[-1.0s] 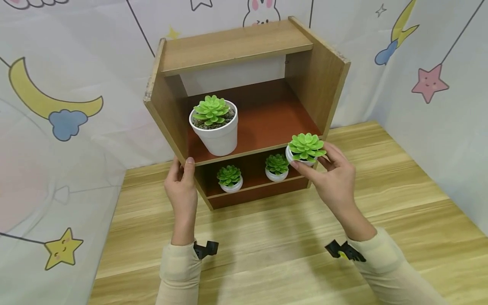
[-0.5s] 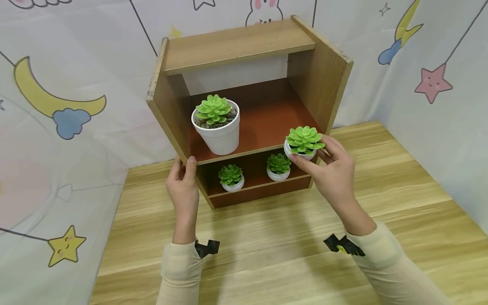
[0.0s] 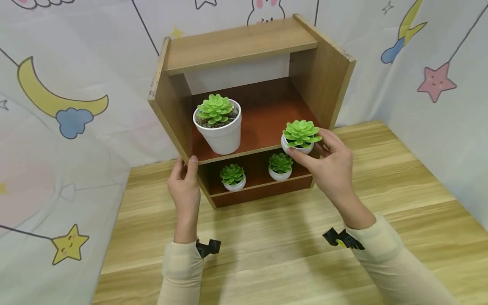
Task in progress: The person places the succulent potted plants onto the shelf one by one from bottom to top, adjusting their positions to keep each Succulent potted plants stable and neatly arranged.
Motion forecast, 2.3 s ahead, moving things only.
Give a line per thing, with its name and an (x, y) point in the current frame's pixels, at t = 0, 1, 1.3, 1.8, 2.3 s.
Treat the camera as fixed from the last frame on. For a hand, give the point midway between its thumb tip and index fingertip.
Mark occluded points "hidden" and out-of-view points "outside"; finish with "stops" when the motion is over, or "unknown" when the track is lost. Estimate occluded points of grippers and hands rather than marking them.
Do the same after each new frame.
small succulent in a round white pot: (300, 137) (292, 125) (290, 123) (287, 121) (286, 120)
right hand: (290, 142) (282, 129) (280, 127) (278, 125) (276, 124)

